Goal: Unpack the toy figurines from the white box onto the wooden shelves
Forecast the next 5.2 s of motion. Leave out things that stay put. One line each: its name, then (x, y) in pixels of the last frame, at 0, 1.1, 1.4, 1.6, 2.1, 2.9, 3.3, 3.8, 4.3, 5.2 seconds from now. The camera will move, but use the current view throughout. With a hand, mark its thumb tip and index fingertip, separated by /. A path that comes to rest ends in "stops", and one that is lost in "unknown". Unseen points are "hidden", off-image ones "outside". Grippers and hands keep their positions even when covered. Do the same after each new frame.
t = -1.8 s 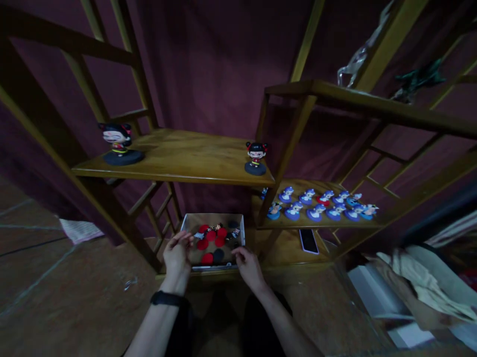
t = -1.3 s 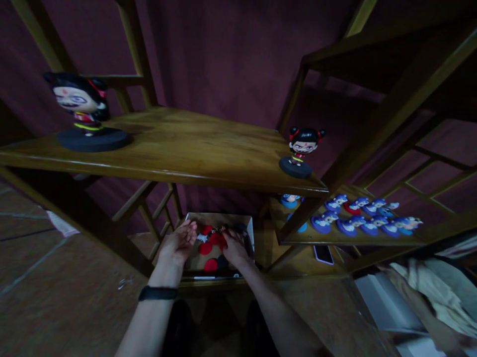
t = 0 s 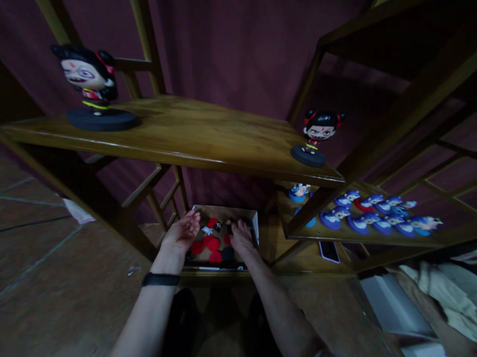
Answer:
black-haired Nezha figurine: hidden (246, 215) (248, 215) (247, 214) (245, 215) (240, 217) (240, 217) (236, 221) (232, 225) (225, 217)
round black figurine base: (227, 254) (230, 230) (231, 223) (229, 220) (232, 218) (229, 218) (230, 219) (228, 224) stops
left hand: (193, 219)/(194, 212) (233, 250)/(235, 243) (230, 228)/(230, 218) (224, 225)/(225, 217) (227, 223)/(225, 219) (226, 222)/(225, 218) (226, 221)/(225, 219) (227, 221)/(225, 224) (227, 223)/(225, 227) (222, 227)/(221, 224)
right hand: (232, 235)/(231, 226) (246, 217)/(249, 214) (248, 215)/(250, 214) (245, 217)/(248, 214) (241, 218)/(242, 210) (237, 220)/(236, 216) (237, 220)/(237, 211) (235, 224)/(232, 219) (234, 229)/(229, 225) (233, 224)/(233, 218)

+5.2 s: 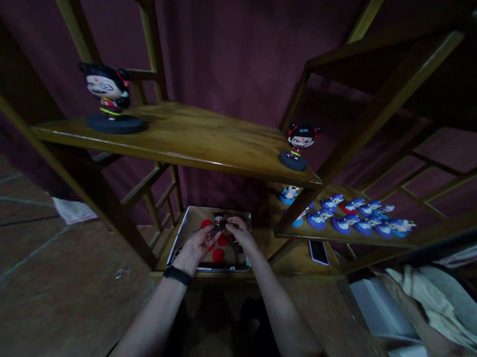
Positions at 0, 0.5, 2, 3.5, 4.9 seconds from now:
black-haired Nezha figurine: (219, 218) (224, 222) (223, 220) (232, 245) outside
round black figurine base: (220, 228) (217, 229) (224, 228) (235, 260) outside
left hand: (216, 228)/(215, 225) (219, 228)/(217, 225) (220, 228)/(220, 223) (228, 259)/(227, 252) outside
right hand: (227, 225)/(227, 219) (221, 227)/(223, 222) (227, 223)/(229, 221) (250, 260)/(240, 253) outside

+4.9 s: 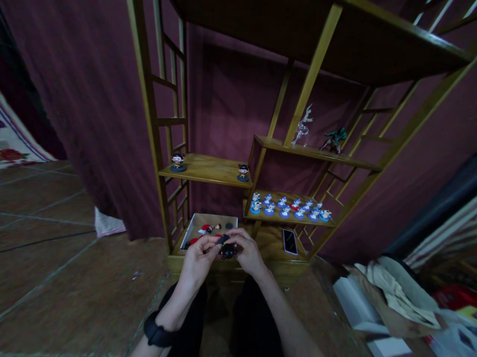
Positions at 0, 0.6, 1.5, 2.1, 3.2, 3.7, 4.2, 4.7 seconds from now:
black-haired Nezha figurine: (228, 251) (218, 223) (220, 212) (222, 212) (218, 211) (229, 226) (232, 235) (230, 233)
round black figurine base: (223, 239) (218, 235) (224, 221) (220, 221) (215, 220) hidden hidden hidden
left hand: (224, 248)/(221, 242) (215, 234)/(215, 227) (219, 227)/(219, 218) (226, 225)/(222, 215) (221, 225)/(218, 215) (222, 238)/(227, 223) (219, 244)/(229, 230) (221, 244)/(229, 230)
right hand: (231, 250)/(224, 247) (225, 229)/(222, 226) (231, 221)/(227, 215) (228, 221)/(226, 213) (224, 221)/(224, 213) (227, 234)/(230, 226) (228, 242)/(230, 232) (227, 239)/(230, 231)

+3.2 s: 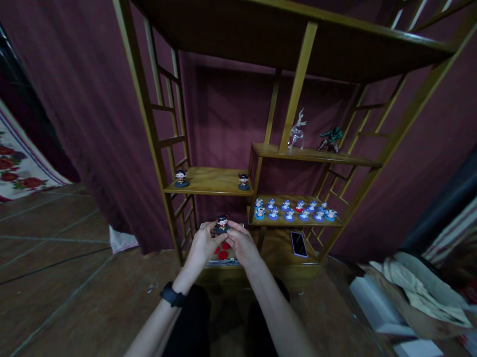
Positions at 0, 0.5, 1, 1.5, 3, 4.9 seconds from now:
black-haired Nezha figurine: (222, 222) (234, 236) (238, 244) (236, 242) hidden (245, 169)
round black figurine base: (221, 231) hidden hidden hidden hidden (242, 178)
left hand: (226, 235)/(223, 226) (228, 247)/(232, 233) (227, 254)/(235, 239) (229, 254)/(234, 239) unknown
right hand: (228, 232)/(228, 224) (233, 243)/(235, 235) (235, 251)/(236, 241) (234, 249)/(236, 240) (264, 266)/(262, 263) (265, 266)/(262, 263)

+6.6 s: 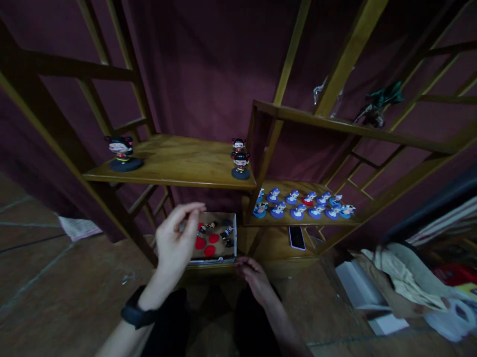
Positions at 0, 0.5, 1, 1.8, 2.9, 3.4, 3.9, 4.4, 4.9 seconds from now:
black-haired Nezha figurine: (227, 238) (227, 238) (220, 237) (221, 245) (220, 239) (237, 222) (236, 220) (224, 225) (224, 226)
round black figurine base: (227, 223) (227, 223) (227, 223) (227, 223) hidden hidden hidden (215, 228) (212, 227)
left hand: (199, 216)/(203, 206) (209, 241)/(217, 239) (209, 238)/(215, 235) (192, 232)/(195, 229) (216, 239)/(217, 230) (222, 225)/(222, 223) unknown
right hand: (242, 267)/(239, 262) (228, 240)/(224, 236) (224, 242)/(221, 235) (222, 248)/(217, 243) (217, 241)/(215, 239) (231, 222)/(235, 220) (231, 221)/(233, 218) (222, 225)/(223, 221) (220, 227)/(221, 221)

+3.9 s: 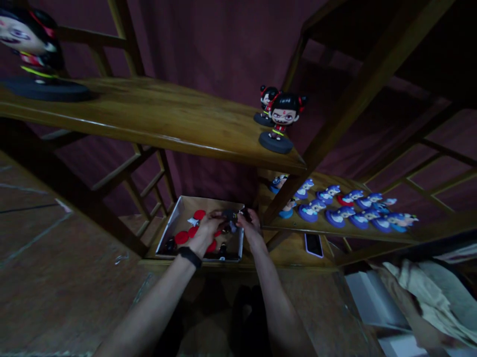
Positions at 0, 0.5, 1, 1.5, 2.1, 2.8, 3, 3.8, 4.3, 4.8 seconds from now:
black-haired Nezha figurine: (244, 213) (230, 218) (230, 219) (229, 219) (228, 219) (224, 222) (227, 220) (226, 221) (225, 223) (225, 225)
right hand: (239, 214)/(241, 210) (227, 218)/(229, 213) (225, 220)/(226, 213) (224, 221)/(225, 213) (223, 222)/(224, 214) (220, 224)/(220, 216) (221, 223)/(222, 216) (221, 223)/(222, 218) (220, 224)/(220, 218) (220, 227)/(219, 221)

